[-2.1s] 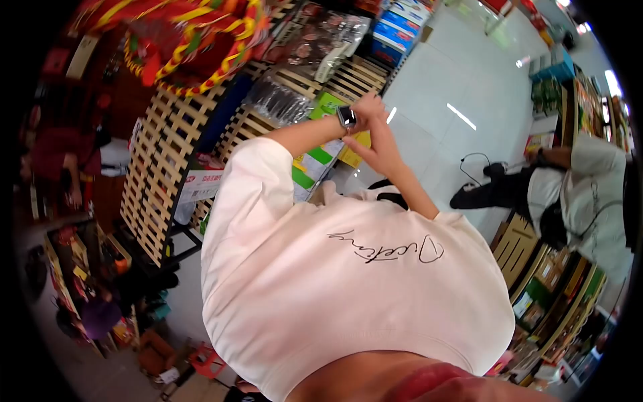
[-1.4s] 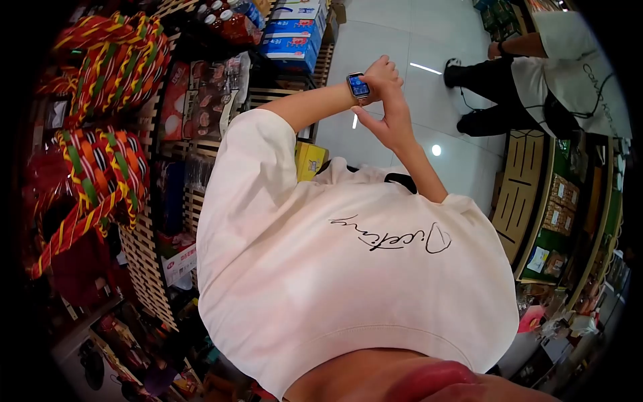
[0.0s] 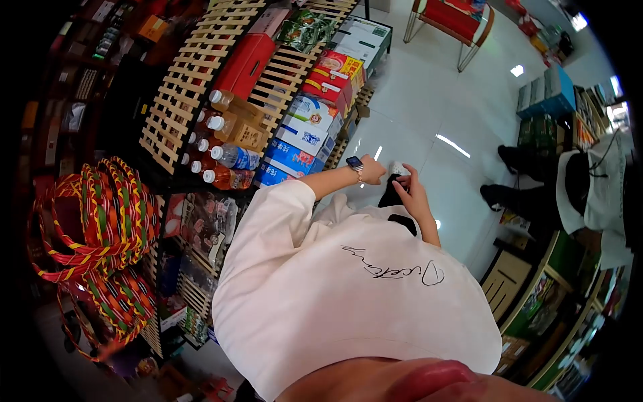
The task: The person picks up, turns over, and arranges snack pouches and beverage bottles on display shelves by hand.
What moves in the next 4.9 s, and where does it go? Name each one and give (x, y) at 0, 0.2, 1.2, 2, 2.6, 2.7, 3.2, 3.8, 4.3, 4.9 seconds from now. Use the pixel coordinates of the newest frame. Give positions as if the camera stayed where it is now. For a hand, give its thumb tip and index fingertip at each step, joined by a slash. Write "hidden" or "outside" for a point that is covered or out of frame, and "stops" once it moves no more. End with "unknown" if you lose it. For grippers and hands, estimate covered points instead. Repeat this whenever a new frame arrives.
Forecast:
green snack pouch: hidden hidden hidden (313, 20) (342, 54) (347, 65) (388, 151) (356, 219) (293, 292) (268, 353)
left hand: (378, 184)/(377, 177) (383, 153)/(379, 148) (320, 53)/(319, 53) (317, 38)/(320, 42) (368, 47)/(373, 46) (374, 56)/(378, 55) (410, 135)/(409, 130) (379, 212)/(372, 208) (299, 294)/(300, 286) (272, 358)/(271, 351)
right hand: (396, 184)/(405, 167) (423, 127)/(425, 115) (344, 32)/(341, 31) (321, 22)/(315, 25) (353, 48)/(356, 55) (359, 54)/(362, 64) (406, 134)/(409, 139) (365, 213)/(370, 216) (296, 289)/(305, 288) (267, 358)/(275, 352)

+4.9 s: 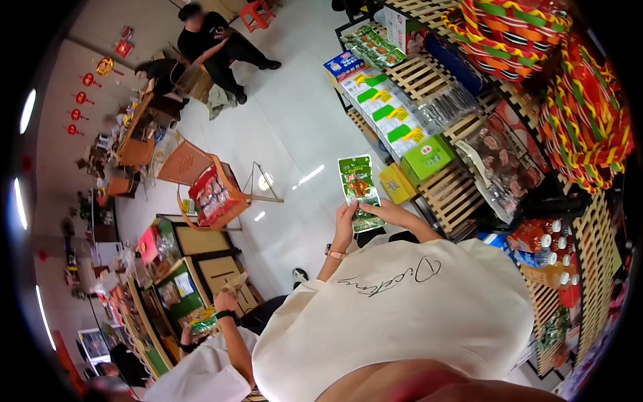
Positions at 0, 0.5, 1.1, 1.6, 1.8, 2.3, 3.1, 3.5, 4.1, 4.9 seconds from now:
green snack pouch: (360, 193) (324, 148) (344, 72) (401, 64) (400, 69) (399, 68) (399, 68) (399, 68) hidden hidden
left hand: (354, 202)/(362, 202) (316, 153)/(324, 156) (332, 75)/(335, 79) (381, 64)/(383, 66) (380, 68)/(381, 69) (354, 75)/(349, 80) (360, 109)/(358, 110) (368, 169)/(368, 170) (410, 206)/(409, 206) (451, 291)/(450, 289)
right hand: (363, 206)/(360, 208) (325, 156)/(327, 167) (337, 83)/(337, 91) (390, 73)/(392, 80) (392, 77)/(393, 85) (392, 81)/(385, 92) (327, 172)/(327, 174) (310, 214)/(310, 215) (330, 253)/(330, 251) (382, 333)/(381, 331)

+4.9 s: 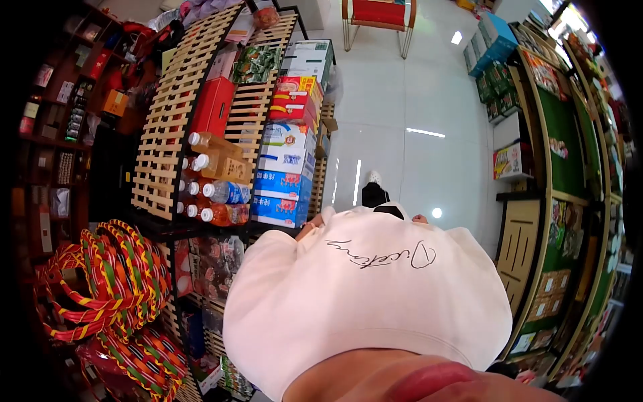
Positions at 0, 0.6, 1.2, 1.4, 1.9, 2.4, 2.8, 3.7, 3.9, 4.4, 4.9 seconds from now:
green snack pouch: hidden hidden (262, 48) (257, 44) (277, 34) (273, 36) (312, 52) (375, 179) (346, 236) (330, 312) (321, 388)
left hand: (327, 212)/(326, 213) (322, 102)/(323, 103) (261, 59)/(268, 59) (264, 49)/(268, 49) (291, 29)/(295, 30) (278, 25)/(276, 29) (319, 41)/(314, 45) (384, 158)/(379, 154) (361, 221)/(352, 227) (354, 311)/(353, 308) (330, 393)/(328, 391)
right hand: (413, 217)/(413, 218) (411, 139)/(407, 140) (379, 59)/(378, 62) (337, 36)/(336, 40) (284, 30)/(289, 36) (278, 30)/(283, 33) (283, 17)/(279, 16) (378, 153)/(386, 154) (350, 213)/(358, 212) (331, 304)/(342, 302) (327, 387)/(335, 382)

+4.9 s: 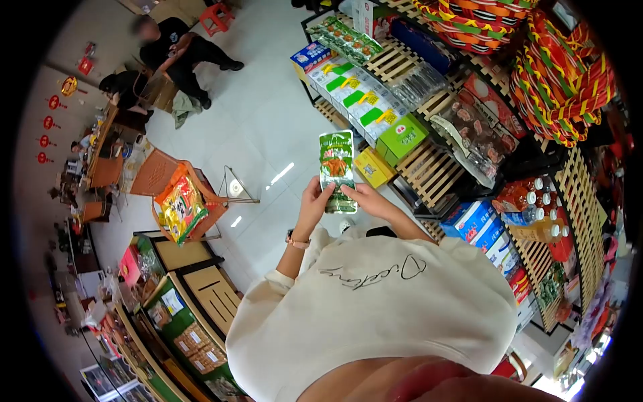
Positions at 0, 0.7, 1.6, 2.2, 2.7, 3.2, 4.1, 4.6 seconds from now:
green snack pouch: (338, 171) (350, 93) (370, 59) (375, 62) (375, 62) (375, 62) hidden hidden
left hand: (332, 185)/(333, 181) (342, 94)/(345, 94) (353, 60)/(353, 63) (338, 83)/(337, 90) (336, 80)/(333, 83) (372, 164)/(370, 164) (436, 216)/(433, 218) (486, 265)/(482, 265)
right hand: (344, 188)/(338, 195) (346, 103)/(344, 106) (360, 61)/(360, 68) (360, 76)/(356, 80) (354, 158)/(352, 162) (303, 221)/(304, 223) (337, 276)/(338, 277) (458, 327)/(456, 323)

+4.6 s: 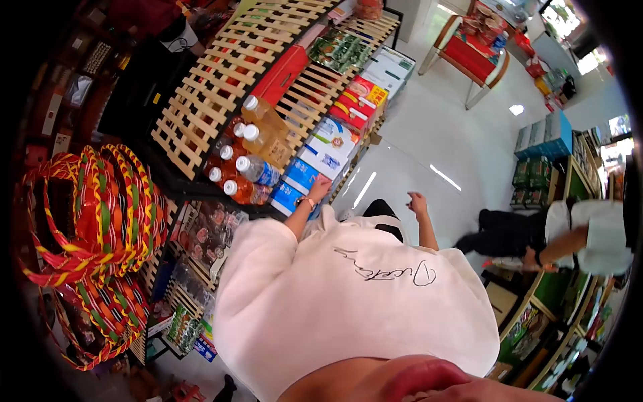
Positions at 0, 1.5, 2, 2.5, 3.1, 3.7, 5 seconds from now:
green snack pouch: hidden (347, 126) (369, 260) (362, 311) (293, 356) (255, 367) (194, 330)
left hand: (331, 181)/(332, 185) (359, 121)/(364, 125) (382, 248)/(379, 243) (373, 301)/(371, 297) (301, 354)/(306, 349) (260, 375)/(264, 370) (200, 342)/(202, 341)
right hand: (410, 192)/(407, 193) (365, 111)/(358, 113) (381, 238)/(379, 241) (367, 310)/(369, 308) (290, 360)/(296, 356) (252, 371)/(256, 367) (201, 336)/(202, 333)

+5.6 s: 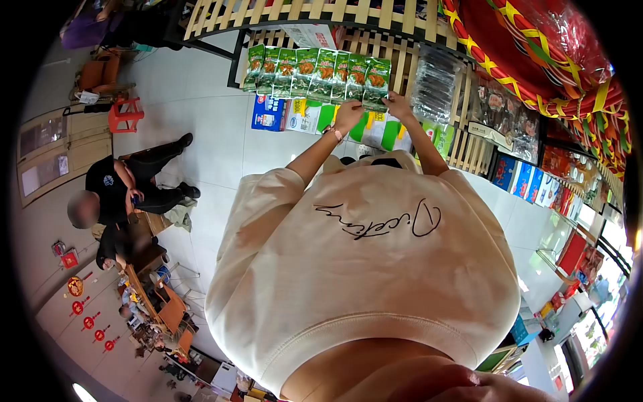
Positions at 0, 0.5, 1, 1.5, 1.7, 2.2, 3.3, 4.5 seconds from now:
left hand: (364, 107)/(362, 106) (307, 170)/(306, 171) (325, 173)/(324, 173) (342, 187)/(339, 185) (383, 191)/(381, 192) (460, 228)/(457, 226) (559, 217)/(557, 218) (592, 191)/(589, 189)
right hand: (382, 98)/(386, 95) (440, 197)/(464, 193) outside (480, 379)/(495, 365) (482, 315)/(483, 314) (434, 295)/(431, 294) (530, 296)/(526, 296) (573, 252)/(570, 253)

